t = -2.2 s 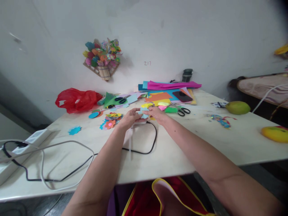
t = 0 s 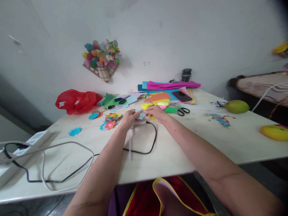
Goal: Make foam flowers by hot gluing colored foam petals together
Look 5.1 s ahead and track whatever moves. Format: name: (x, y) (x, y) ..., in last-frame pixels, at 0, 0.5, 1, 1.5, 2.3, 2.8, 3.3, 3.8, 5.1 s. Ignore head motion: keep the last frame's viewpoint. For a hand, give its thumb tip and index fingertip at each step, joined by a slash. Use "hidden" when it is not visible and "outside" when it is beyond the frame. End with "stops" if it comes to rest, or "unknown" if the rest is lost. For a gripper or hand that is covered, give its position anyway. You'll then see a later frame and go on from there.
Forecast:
left hand: (143, 112)/(141, 114) (142, 110)/(142, 114) (138, 108)/(141, 114) (140, 109)/(138, 115) (143, 110)/(141, 116) (142, 109)/(140, 115) (136, 107)/(134, 110) (139, 109)/(137, 112) (139, 109)/(138, 112)
right hand: (143, 112)/(145, 114) (144, 112)/(145, 113) (144, 111)/(146, 113) (145, 107)/(146, 112) (142, 111)/(146, 114) (142, 111)/(145, 114) (142, 112)/(146, 114) (146, 105)/(145, 109) (148, 107)/(147, 105)

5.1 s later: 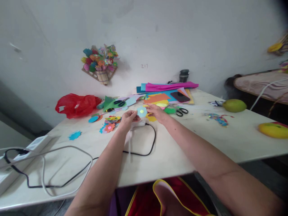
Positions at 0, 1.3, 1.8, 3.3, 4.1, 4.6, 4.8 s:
light blue foam flower with yellow center: (142, 112) (144, 114) (143, 115) (144, 114) (144, 114) (141, 112) (134, 110)
left hand: (138, 111)/(137, 114) (141, 113)/(139, 116) (141, 113)/(140, 116) (141, 113)/(139, 116) (142, 114)/(140, 117) (138, 112)/(136, 115) (130, 109)/(129, 113)
right hand: (147, 109)/(146, 107) (141, 113)/(144, 115) (143, 111)/(144, 114) (142, 113)/(146, 114) (144, 110)/(145, 113) (141, 115)/(145, 116) (142, 114)/(146, 117)

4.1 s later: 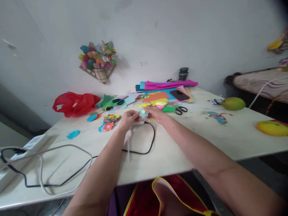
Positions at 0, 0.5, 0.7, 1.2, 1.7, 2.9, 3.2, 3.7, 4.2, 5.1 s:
light blue foam flower with yellow center: (143, 112) (140, 111) (133, 109) (109, 110) hidden (94, 113) stops
left hand: (141, 112)/(139, 115) (137, 110)/(135, 113) (129, 107)/(128, 111) (106, 111)/(107, 114) unknown
right hand: (143, 109)/(144, 112) (140, 113)/(144, 115) (141, 113)/(145, 115) (148, 102)/(153, 109) (151, 101)/(154, 107) (155, 100)/(157, 106) (153, 104)/(156, 106) (165, 97)/(165, 100) (169, 103)/(168, 102) (166, 103)/(164, 105)

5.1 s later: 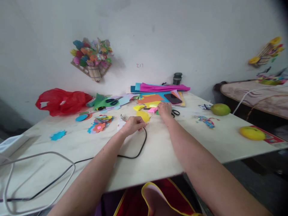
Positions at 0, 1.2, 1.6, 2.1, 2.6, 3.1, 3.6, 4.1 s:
neon yellow foam scrap: hidden (153, 105) (153, 105) (154, 105) (152, 104) (135, 104) (130, 108) (130, 110)
left hand: (147, 124)/(144, 127) (146, 121)/(142, 127) (146, 121)/(142, 127) (145, 122)/(142, 127) (143, 119)/(141, 121) (126, 105)/(133, 109) (128, 109)/(126, 105) (134, 113)/(131, 106)
right hand: (160, 106)/(158, 108) (155, 109)/(155, 107) (158, 108)/(156, 109) (160, 106)/(158, 106) (159, 102)/(156, 101) (144, 104)/(140, 102) (138, 106)/(138, 106) (136, 111)/(137, 112)

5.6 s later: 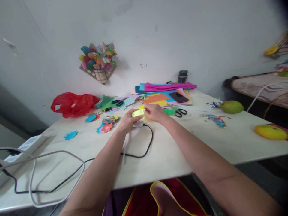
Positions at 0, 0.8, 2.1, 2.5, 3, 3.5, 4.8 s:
neon yellow foam scrap: (138, 113) (139, 113) (140, 112) (158, 105) (157, 105) hidden (161, 106)
right hand: (146, 111)/(143, 110) (146, 112)/(145, 112) (143, 110)/(144, 111) (162, 104)/(164, 104) (156, 104)/(157, 104) (150, 106)/(150, 107) (142, 111)/(143, 113)

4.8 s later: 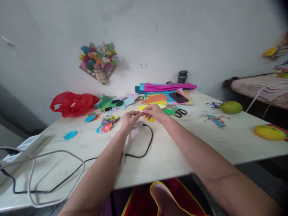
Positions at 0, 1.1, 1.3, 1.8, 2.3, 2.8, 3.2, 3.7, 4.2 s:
right hand: (142, 111)/(143, 113) (141, 111)/(139, 114) (141, 111)/(138, 113) (142, 112)/(140, 113) (145, 109)/(143, 108) (151, 101)/(151, 107) (150, 109)/(150, 111) (142, 111)/(144, 113) (145, 106)/(145, 108)

